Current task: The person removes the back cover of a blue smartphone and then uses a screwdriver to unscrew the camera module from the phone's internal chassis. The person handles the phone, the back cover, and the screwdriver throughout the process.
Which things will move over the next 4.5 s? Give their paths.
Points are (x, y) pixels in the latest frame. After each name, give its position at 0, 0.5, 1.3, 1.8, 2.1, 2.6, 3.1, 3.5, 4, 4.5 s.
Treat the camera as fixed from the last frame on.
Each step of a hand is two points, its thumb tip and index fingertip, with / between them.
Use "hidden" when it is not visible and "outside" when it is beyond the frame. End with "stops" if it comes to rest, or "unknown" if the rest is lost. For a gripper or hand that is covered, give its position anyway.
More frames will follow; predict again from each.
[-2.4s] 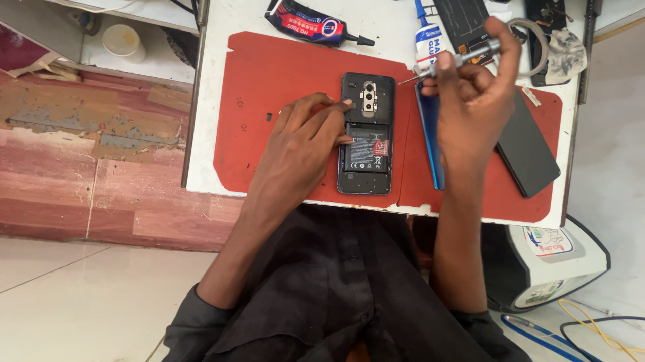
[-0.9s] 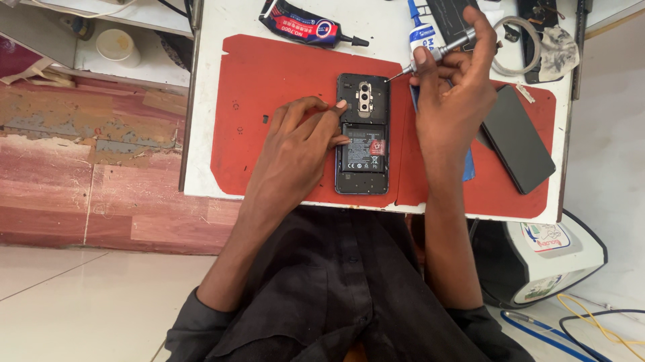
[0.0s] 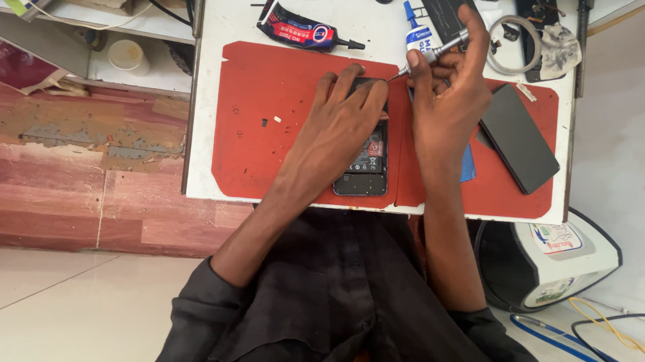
silver precision screwdriver: (430, 56) (429, 56) (406, 62) (404, 61) (411, 60) (429, 75) (406, 117) (412, 117) stops
left hand: (384, 113)/(373, 99) (380, 109)/(371, 96) (361, 124)/(348, 121) (371, 148)/(360, 144) (359, 140)/(353, 134) stops
right hand: (411, 56)/(465, 19) (412, 57)/(466, 20) (381, 74)/(413, 29) (402, 63)/(410, 29) (399, 68)/(427, 27) (404, 84)/(479, 33) (389, 127)/(457, 84) (395, 128)/(465, 83) (388, 125)/(455, 81) (398, 122)/(464, 79)

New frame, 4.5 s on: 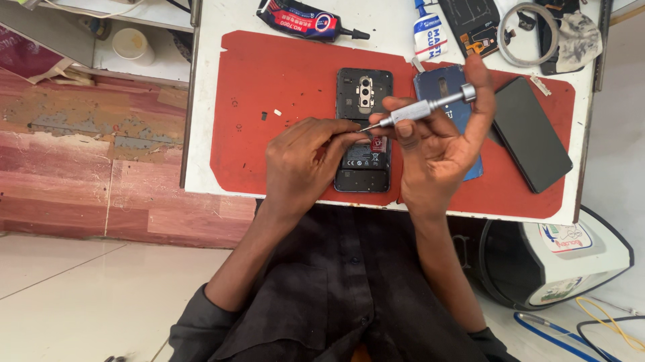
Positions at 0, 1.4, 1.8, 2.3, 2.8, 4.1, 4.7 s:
silver precision screwdriver: (416, 111) (440, 73) (435, 72) (414, 72) (412, 70) (405, 124) (437, 85)
right hand: (403, 120)/(474, 75) (420, 71)/(495, 32) (414, 72)/(480, 36) (415, 79)/(423, 40) (416, 76)/(425, 32) (392, 134)/(455, 91) (421, 79)/(470, 43)

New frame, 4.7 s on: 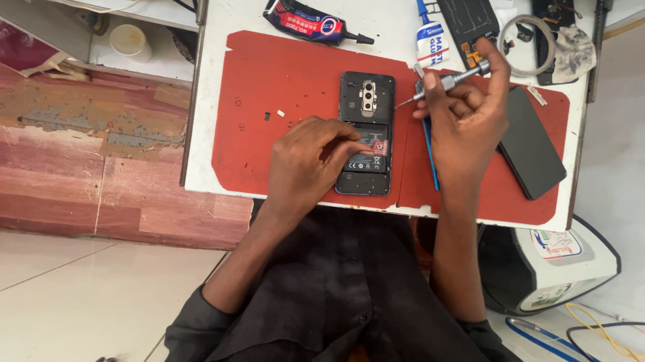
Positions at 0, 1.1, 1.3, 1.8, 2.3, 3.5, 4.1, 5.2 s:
silver precision screwdriver: (443, 85) (440, 85) (440, 86) (441, 85) (422, 91) (414, 99) (406, 127) (393, 68)
left hand: (364, 144)/(351, 134) (365, 143)/(350, 135) (367, 144)/(350, 136) (366, 143)/(351, 136) (366, 142)/(350, 134) (364, 142)/(351, 131) (364, 141)/(353, 130) (343, 123)/(340, 123)
right hand: (428, 79)/(478, 44) (422, 80)/(473, 45) (424, 81)/(476, 43) (422, 81)/(476, 48) (403, 96)/(432, 61) (406, 103)/(428, 69) (393, 138)/(450, 97) (379, 72)/(432, 25)

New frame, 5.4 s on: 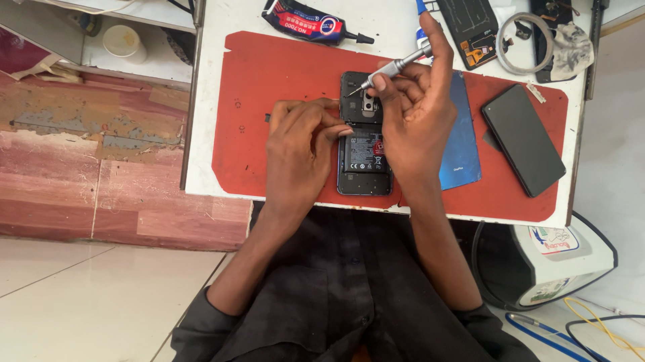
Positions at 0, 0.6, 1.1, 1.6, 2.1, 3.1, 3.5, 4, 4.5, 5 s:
silver precision screwdriver: (389, 69) (390, 68) (388, 67) (358, 77) (359, 76) (428, 65) (417, 121) (398, 124) (393, 131) (425, 113)
left hand: (342, 124)/(338, 124) (346, 122)/(337, 121) (344, 122)/(340, 97) (346, 121)/(339, 104) (354, 132)/(335, 123) (348, 131)/(339, 126) (350, 133)/(343, 126) (348, 132)/(345, 125) (353, 132)/(346, 125) (367, 143)/(350, 106)
right hand: (376, 74)/(427, 28) (373, 66)/(427, 24) (368, 68)/(424, 23) (372, 89)/(351, 41) (361, 87)/(358, 38) (413, 70)/(479, 18) (404, 129)/(464, 91) (384, 133)/(441, 93) (380, 139)/(435, 104) (413, 119)/(477, 87)

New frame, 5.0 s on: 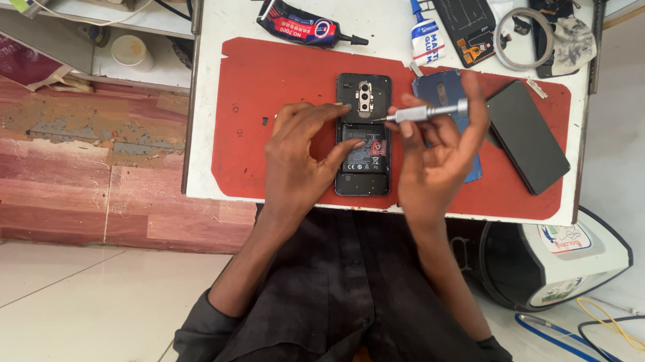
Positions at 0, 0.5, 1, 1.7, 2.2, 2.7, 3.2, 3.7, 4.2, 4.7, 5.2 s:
silver precision screwdriver: (418, 114) (420, 112) (420, 115) (384, 114) (383, 118) (388, 115) (387, 112) (385, 103) (318, 128) (306, 119) (329, 94)
left hand: (361, 144)/(343, 109) (359, 143)/(345, 114) (359, 144)/(344, 115) (246, 113)/(240, 101) (241, 109)/(238, 99) (239, 106)/(235, 98) (205, 85)/(201, 75) (216, 88)/(213, 80) (221, 87)/(216, 79) (159, 98)/(171, 79) (159, 96)/(176, 80)
right hand: (406, 120)/(469, 86) (403, 118)/(466, 79) (399, 120)/(466, 87) (389, 120)/(383, 85) (401, 119)/(381, 92) (394, 115)/(395, 82) (399, 113)/(392, 74) (369, 110)/(393, 72) (305, 137)/(328, 84) (292, 127)/(315, 78) (315, 101)/(351, 51)

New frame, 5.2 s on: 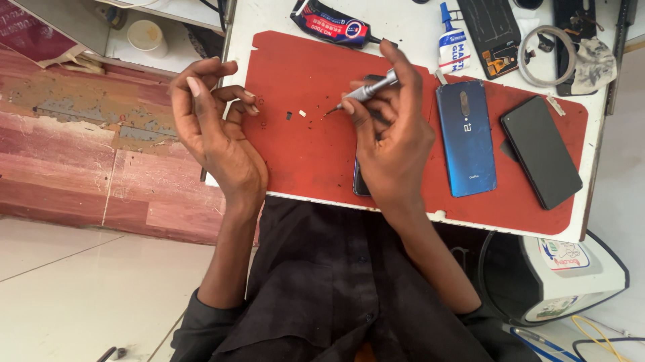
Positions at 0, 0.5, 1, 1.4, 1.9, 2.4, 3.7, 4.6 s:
silver precision screwdriver: (362, 94) (359, 96) (364, 84) (372, 82) (364, 87) (387, 92) (394, 95) (459, 102)
left hand: (192, 83)/(209, 68) (200, 80)/(222, 69) (204, 79)/(225, 69) (228, 77)/(251, 71) (250, 78)/(266, 72) (342, 119)/(321, 84) (333, 113)/(327, 105) (349, 134)/(345, 121)
right hand: (347, 100)/(390, 52) (345, 101)/(383, 48) (347, 89)/(388, 49) (355, 85)/(399, 47) (350, 89)/(387, 51) (382, 99)/(428, 54) (391, 101)/(432, 51) (453, 105)/(510, 78)

